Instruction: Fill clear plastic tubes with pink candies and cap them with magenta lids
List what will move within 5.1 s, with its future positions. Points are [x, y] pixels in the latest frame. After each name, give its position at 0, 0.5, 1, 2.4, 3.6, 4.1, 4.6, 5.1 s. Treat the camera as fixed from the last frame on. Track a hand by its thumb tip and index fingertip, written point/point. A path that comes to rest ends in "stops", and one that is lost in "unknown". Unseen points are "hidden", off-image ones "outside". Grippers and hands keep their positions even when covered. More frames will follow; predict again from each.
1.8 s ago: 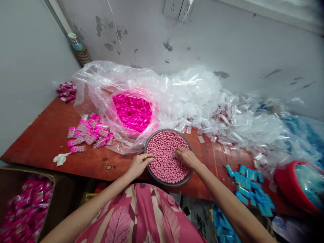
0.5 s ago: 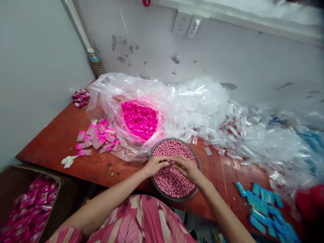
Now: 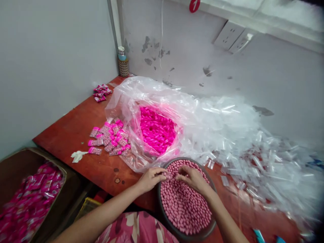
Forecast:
clear plastic tube: [171, 175] [148, 159] [152, 152] [169, 178] hidden hidden hidden hidden
magenta lid: hidden hidden [157, 150] [174, 176] hidden hidden hidden hidden
clear plastic tube: hidden hidden hidden hidden hidden [227, 182] [188, 184] [190, 190]
left hand: [167, 177]/[171, 175] [147, 158]/[150, 157] [154, 151]/[157, 150] [171, 180]/[169, 184] unknown
right hand: [177, 175]/[179, 173] [160, 123]/[159, 123] [158, 151]/[159, 151] [176, 183]/[171, 166] [230, 178]/[230, 174] [228, 180]/[229, 177] [189, 183]/[187, 180] [191, 191]/[189, 183]

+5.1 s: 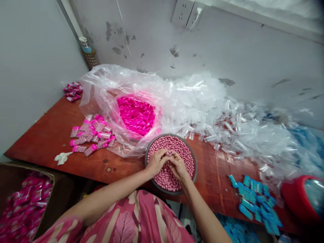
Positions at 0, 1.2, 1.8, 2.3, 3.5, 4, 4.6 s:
clear plastic tube: [169, 156] [132, 138] [135, 134] [143, 141] [140, 147] [143, 145] [148, 137]
magenta lid: hidden [149, 118] [142, 127] [146, 138] [140, 139] [143, 137] [147, 131]
left hand: [169, 157]/[171, 151] [133, 139]/[137, 137] [136, 134]/[139, 132] [143, 143]/[145, 146] [139, 143]/[141, 139] [141, 142]/[140, 139] [149, 134]/[150, 132]
right hand: [170, 157]/[169, 152] [150, 120]/[150, 120] [143, 128]/[143, 125] [148, 144]/[147, 142] [140, 151]/[141, 135] [143, 153]/[145, 132] [149, 141]/[146, 122]

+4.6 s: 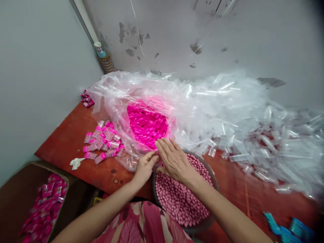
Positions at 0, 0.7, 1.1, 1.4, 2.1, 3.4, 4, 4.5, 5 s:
clear plastic tube: [157, 161] [162, 163] [162, 164] [162, 161] [159, 159] [106, 140] [116, 144] stops
magenta lid: [157, 153] [163, 154] [163, 155] [164, 152] [161, 150] hidden [110, 144] stops
left hand: [159, 157]/[160, 153] [156, 157]/[157, 153] [156, 158]/[157, 154] [155, 157]/[157, 152] [151, 156]/[153, 153] [110, 142]/[109, 143] [158, 160]/[158, 156] [169, 176]/[172, 171] [216, 191]/[208, 163]
right hand: [159, 167]/[156, 145] [157, 164]/[160, 147] [155, 165]/[159, 149] [156, 164]/[159, 147] [152, 167]/[157, 146] [205, 151]/[209, 144] [213, 141]/[211, 141] [210, 141]/[211, 141] [225, 184]/[224, 174]

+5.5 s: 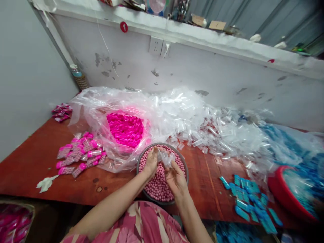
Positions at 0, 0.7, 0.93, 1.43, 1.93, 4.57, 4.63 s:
clear plastic tube: [164, 157] [155, 162] [130, 144] [147, 165] [149, 168] hidden hidden
clear plastic tube: [172, 158] [163, 162] [171, 165] [162, 165] [163, 171] hidden hidden
clear plastic tube: [167, 161] [158, 164] [164, 166] [157, 164] [160, 172] hidden hidden
left hand: [158, 148]/[165, 150] [152, 148]/[153, 149] [133, 139]/[130, 134] [162, 173]/[155, 163] [158, 179]/[157, 160] unknown
right hand: [172, 161]/[172, 153] [161, 168]/[163, 161] [167, 170]/[169, 164] [161, 169]/[160, 163] [160, 179]/[162, 171] unknown

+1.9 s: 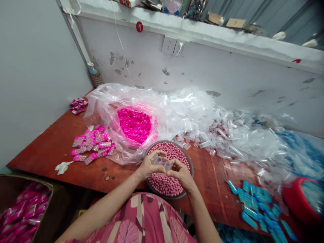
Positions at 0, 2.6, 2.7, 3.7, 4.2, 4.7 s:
clear plastic tube: [156, 160] hidden hidden hidden hidden [180, 191]

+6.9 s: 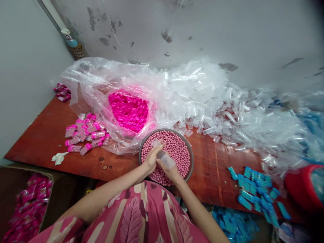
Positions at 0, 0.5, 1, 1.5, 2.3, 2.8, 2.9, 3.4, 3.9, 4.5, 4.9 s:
clear plastic tube: [156, 144] [150, 149] [150, 152] [152, 154] [157, 159] [160, 161] [160, 161] [161, 159] [162, 156] [163, 154] [158, 154]
clear plastic tube: [169, 163] [167, 154] [164, 147] [167, 146] stops
left hand: [162, 147]/[163, 140] [154, 154]/[153, 146] [157, 154]/[154, 150] [154, 155]/[154, 149] [160, 163]/[161, 152] [162, 164]/[164, 155] [161, 164]/[164, 154] [149, 157]/[152, 154] [157, 162]/[160, 157] [161, 155]/[160, 155] [158, 156]/[160, 151]
right hand: [159, 160]/[160, 149] [171, 150]/[168, 150] [164, 152]/[164, 144] [170, 151]/[171, 144] [163, 162]/[162, 156] [161, 166]/[160, 155] [162, 166]/[161, 155] [163, 161]/[159, 159] [165, 159]/[166, 151] [168, 154]/[169, 148] [163, 156]/[161, 150]

